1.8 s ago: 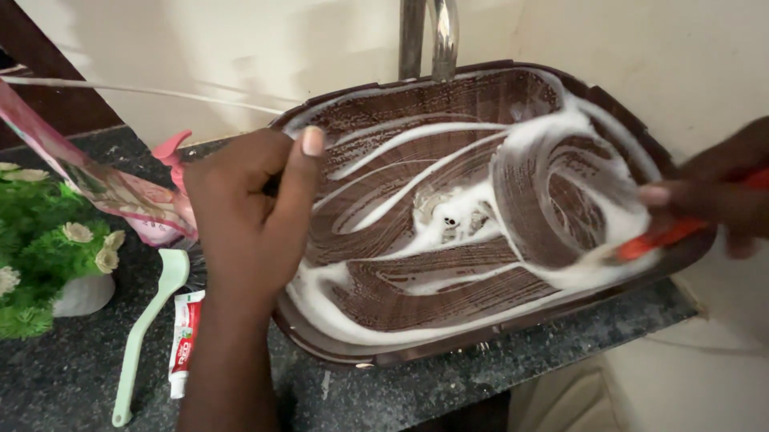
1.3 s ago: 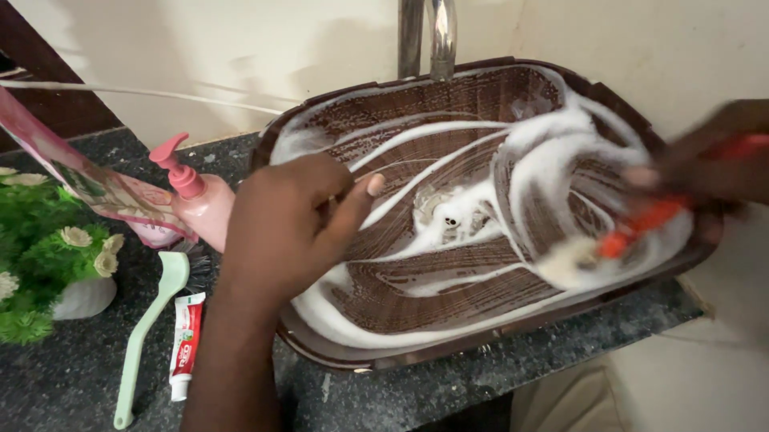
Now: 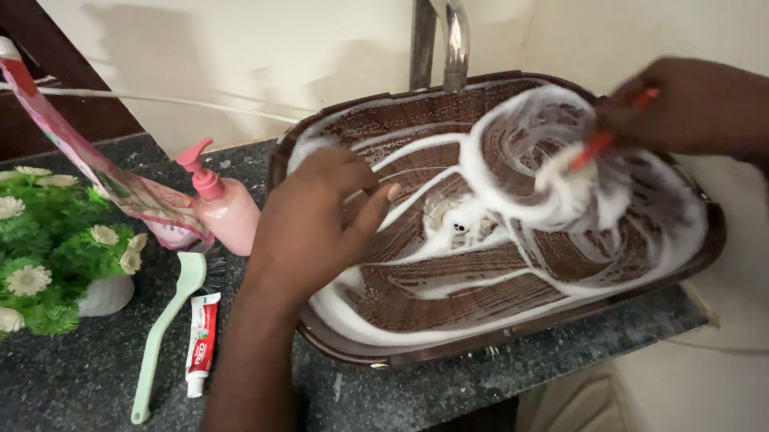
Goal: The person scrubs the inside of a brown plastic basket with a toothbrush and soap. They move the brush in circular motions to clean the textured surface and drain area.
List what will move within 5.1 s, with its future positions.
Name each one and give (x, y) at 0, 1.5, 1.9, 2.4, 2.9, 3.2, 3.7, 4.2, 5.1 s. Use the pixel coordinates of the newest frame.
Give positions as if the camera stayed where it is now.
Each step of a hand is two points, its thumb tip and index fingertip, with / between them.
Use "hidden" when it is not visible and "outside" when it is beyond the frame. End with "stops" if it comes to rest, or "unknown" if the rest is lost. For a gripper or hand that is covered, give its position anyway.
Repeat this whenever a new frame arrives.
orange-handled paintbrush: (591, 149) (403, 228) (336, 168) (335, 185) (333, 183) (391, 176) (397, 173) (423, 150) (433, 146)
left hand: (390, 192)/(369, 193) (206, 127)/(276, 175) (215, 126)/(279, 175) (225, 128)/(280, 175) (230, 129)/(283, 177) (229, 129)/(283, 178) (236, 131)/(287, 177) (254, 128)/(292, 174) (241, 126)/(285, 174)
right hand: (599, 123)/(601, 138) (383, 199)/(395, 220) (344, 150)/(332, 160) (337, 218)/(339, 208) (343, 257)/(347, 230) (386, 249)/(393, 239) (383, 244)/(391, 231) (417, 226)/(418, 214) (409, 221)/(421, 217)

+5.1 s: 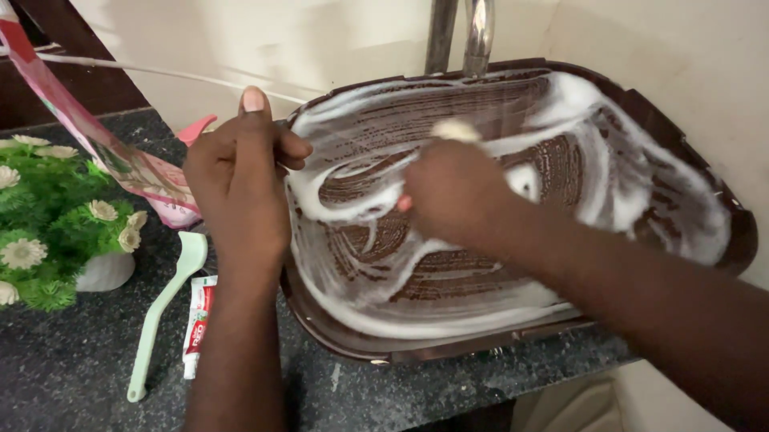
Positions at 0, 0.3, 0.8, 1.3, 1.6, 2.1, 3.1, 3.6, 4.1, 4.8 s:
orange-handled paintbrush: (452, 133) (401, 215) (458, 109) (425, 186) (576, 124) (483, 151) (420, 115) (429, 102) (395, 110) (367, 141)
left hand: (252, 98)/(296, 153) (253, 100)/(299, 154) (261, 99)/(303, 153) (269, 101)/(309, 155) (271, 102)/(311, 155) (277, 105)/(311, 159) (221, 107)/(286, 156) stops
right hand: (422, 210)/(434, 207) (428, 226)/(440, 224) (452, 167)/(449, 160) (444, 189)/(452, 186) (496, 167)/(497, 164) (491, 163)/(495, 156) (440, 136)/(425, 116) (448, 120)/(437, 107) (414, 132)/(406, 125) (402, 159)/(397, 159)

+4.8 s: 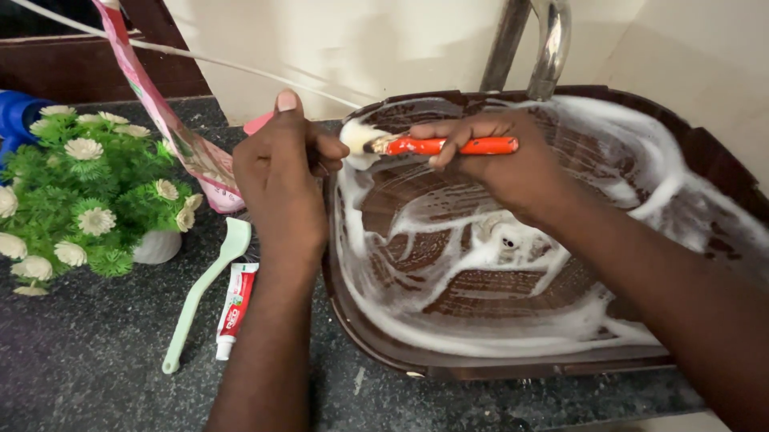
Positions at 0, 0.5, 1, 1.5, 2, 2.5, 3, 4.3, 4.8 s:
orange-handled paintbrush: (415, 145) (418, 172) (424, 197) (441, 244) (444, 250) (426, 202) (419, 140) (536, 159) (481, 301)
left hand: (285, 100)/(333, 152) (281, 100)/(331, 151) (283, 101)/(329, 153) (291, 101)/(332, 152) (291, 101)/(332, 152) (285, 100)/(330, 151) (291, 101)/(333, 151) (350, 112)/(368, 167) (343, 109)/(362, 162)
right hand: (446, 167)/(442, 165) (448, 189)/(455, 185) (457, 209)/(473, 205) (486, 247)/(496, 237) (494, 246)/(506, 240) (458, 205)/(469, 208) (439, 167)/(430, 158) (536, 177)/(539, 170) (499, 319)/(500, 334)

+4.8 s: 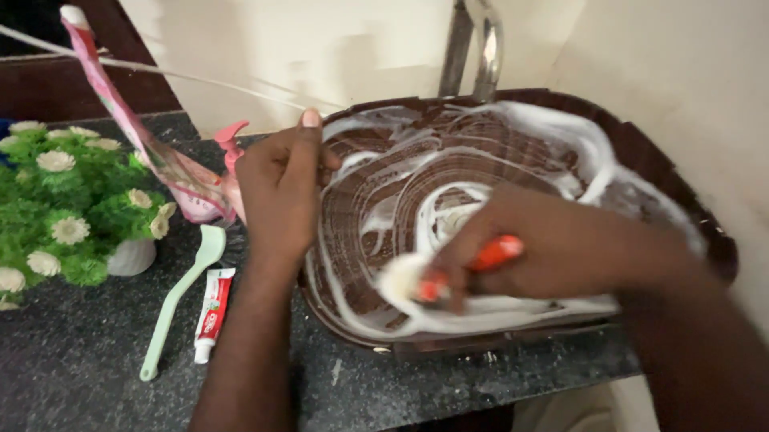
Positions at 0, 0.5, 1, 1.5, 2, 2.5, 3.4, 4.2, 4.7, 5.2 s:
orange-handled paintbrush: (442, 281) (589, 245) (565, 269) (642, 184) (705, 193) (705, 181) (477, 144) (493, 211) (540, 146) (472, 152)
left hand: (310, 115)/(332, 163) (313, 113)/(334, 160) (321, 112)/(338, 160) (327, 109)/(344, 159) (372, 144)/(352, 172) (416, 196)/(397, 196) (417, 200)/(391, 206) (416, 197)/(393, 201) (403, 183)/(381, 193) (391, 163)/(369, 182)
right hand: (459, 295)/(459, 309) (587, 252)/(592, 250) (566, 280)/(555, 283) (637, 197)/(642, 199) (670, 187)/(675, 187) (692, 158)/(692, 161) (495, 182)/(469, 148) (499, 225)/(490, 213) (502, 202)/(498, 197) (455, 224)/(457, 214)

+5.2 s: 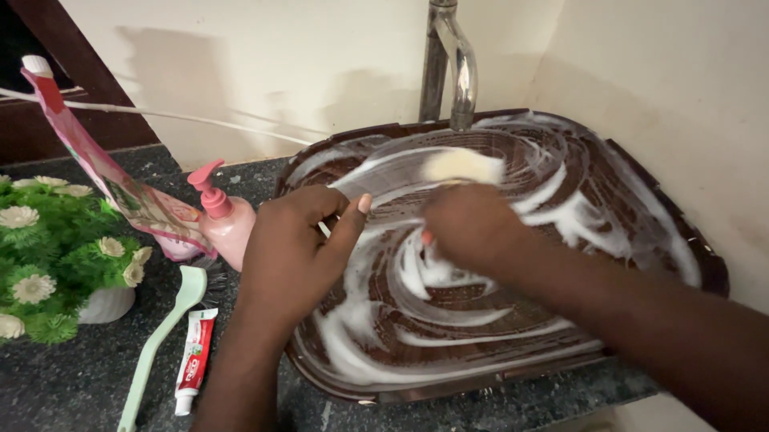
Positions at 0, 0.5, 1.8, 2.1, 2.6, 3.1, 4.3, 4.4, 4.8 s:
orange-handled paintbrush: (454, 175) (371, 259) (338, 232) (369, 188) (357, 193) (392, 189) (434, 166) (455, 159) (493, 148)
left hand: (367, 201)/(347, 220) (340, 186)/(323, 222) (223, 166)/(280, 199) (216, 162)/(276, 200) (218, 164)/(278, 202) (244, 166)/(291, 200) (300, 174)/(315, 204) stops
right hand: (442, 250)/(444, 239) (411, 302)/(401, 291) (373, 274)/(350, 259) (386, 243)/(377, 225) (378, 254)/(361, 231) (389, 252)/(384, 236) (423, 219)/(423, 210) (431, 210)/(431, 202) (465, 194)/(466, 193)

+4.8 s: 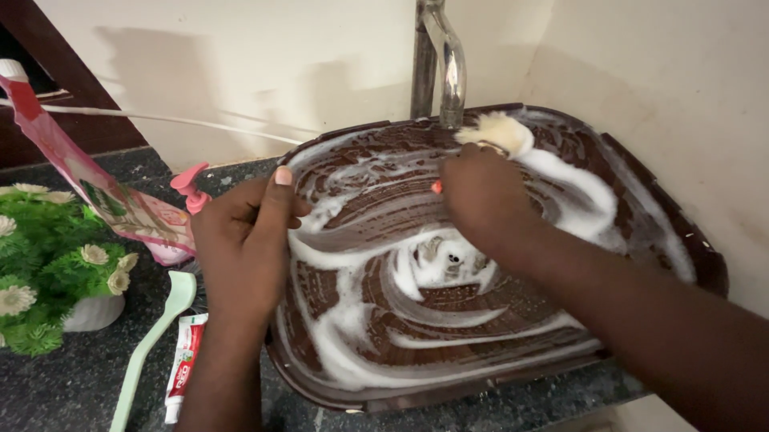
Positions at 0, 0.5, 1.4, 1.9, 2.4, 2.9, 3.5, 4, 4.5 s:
orange-handled paintbrush: (484, 144) (526, 128) (627, 199) (661, 204) (614, 235) (633, 178) (401, 263) (492, 282) (483, 185)
right hand: (456, 191)/(458, 190) (489, 176)/(488, 171) (516, 208)/(529, 198) (633, 156)/(682, 187) (613, 194)/(653, 232) (617, 148)/(653, 180) (405, 256)/(412, 270) (470, 263)/(506, 300) (473, 179)/(490, 193)

